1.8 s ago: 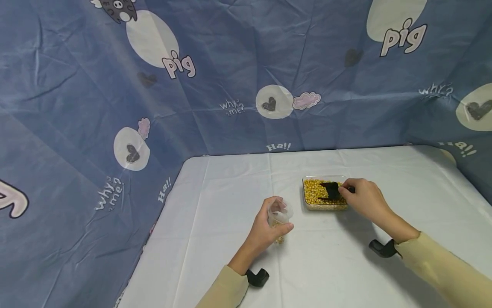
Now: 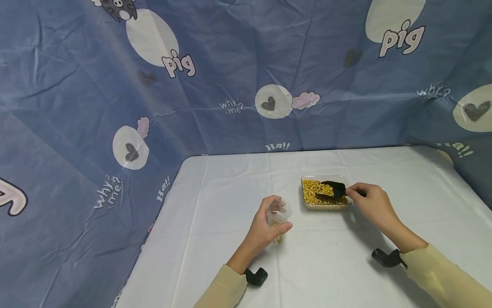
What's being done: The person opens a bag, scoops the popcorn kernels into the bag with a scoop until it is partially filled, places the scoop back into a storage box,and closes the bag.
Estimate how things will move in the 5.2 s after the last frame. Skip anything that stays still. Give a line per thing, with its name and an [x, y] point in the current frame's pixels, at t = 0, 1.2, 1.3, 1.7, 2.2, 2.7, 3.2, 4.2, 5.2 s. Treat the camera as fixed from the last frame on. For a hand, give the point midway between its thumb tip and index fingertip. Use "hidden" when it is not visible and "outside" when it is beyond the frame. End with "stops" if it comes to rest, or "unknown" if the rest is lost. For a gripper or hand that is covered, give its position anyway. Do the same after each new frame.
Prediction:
black plastic scoop: [337, 191] [338, 187] [338, 187] [336, 187] [326, 190] [313, 197] [303, 204] [292, 210] [286, 210]
right hand: [340, 190] [346, 188] [346, 188] [343, 189] [333, 190] [320, 196] [309, 202] [297, 208] [290, 210]

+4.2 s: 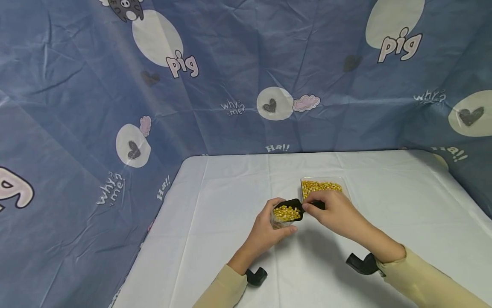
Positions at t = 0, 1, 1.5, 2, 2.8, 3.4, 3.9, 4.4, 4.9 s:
black plastic scoop: [293, 210] [287, 209] [286, 207] [288, 203] [305, 190] [320, 187] [331, 186] [339, 188] [343, 187]
left hand: [285, 212] [283, 210] [280, 208] stops
right hand: [297, 207] [291, 208] [290, 206] [293, 203] [311, 190] [325, 185] [333, 185] [341, 187] [347, 185]

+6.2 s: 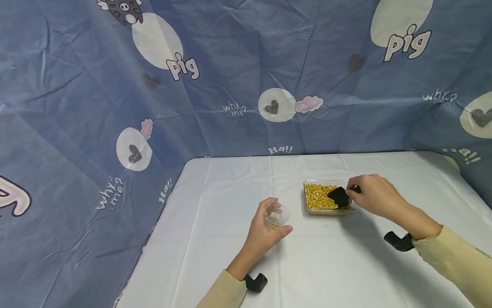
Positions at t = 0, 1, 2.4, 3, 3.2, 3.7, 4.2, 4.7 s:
black plastic scoop: [342, 196] [333, 198] [340, 199] [341, 197] [339, 197] [328, 198] [312, 203] [298, 210]
right hand: [340, 193] [332, 197] [347, 199] [347, 198] [345, 197] [335, 199] [320, 202] [305, 207]

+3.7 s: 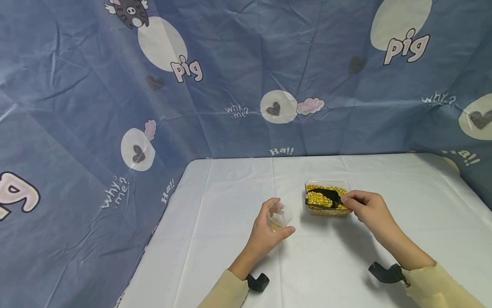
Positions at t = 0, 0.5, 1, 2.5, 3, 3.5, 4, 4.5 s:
black plastic scoop: [329, 198] [314, 203] [300, 210] [288, 213] [286, 211] [290, 208] [298, 201] [309, 192]
right hand: [336, 199] [321, 202] [307, 207] [292, 212] [290, 213] [296, 208] [303, 201] [315, 192]

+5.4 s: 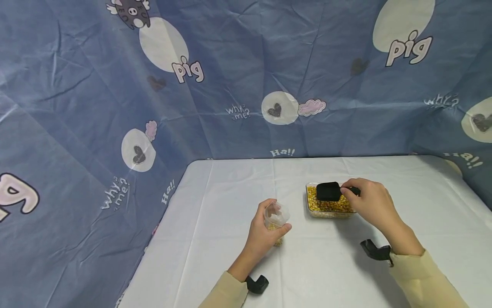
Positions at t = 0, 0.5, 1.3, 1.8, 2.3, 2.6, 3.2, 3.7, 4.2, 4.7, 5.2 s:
black plastic scoop: [332, 192] [343, 191] [341, 192] [334, 196] [331, 197] [332, 197] [334, 197] [336, 197] [339, 196] [339, 194] [331, 194]
right hand: [336, 189] [346, 189] [343, 190] [335, 194] [331, 196] [332, 195] [335, 196] [340, 196] [345, 197] [345, 196] [338, 194]

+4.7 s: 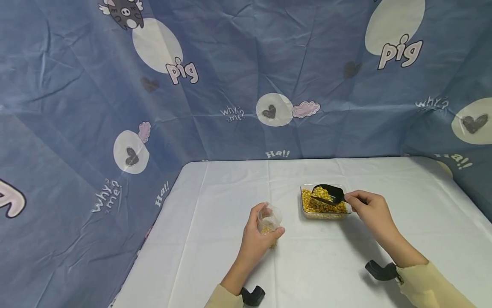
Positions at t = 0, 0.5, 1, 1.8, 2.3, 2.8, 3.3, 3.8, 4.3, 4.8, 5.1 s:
black plastic scoop: [333, 195] [325, 195] [314, 200] [295, 211] [290, 215] [286, 216] [281, 217] [277, 214] [278, 215] [285, 214] [291, 209]
right hand: [339, 197] [332, 196] [322, 201] [302, 209] [296, 211] [291, 213] [285, 213] [281, 215] [281, 215] [289, 212] [297, 208]

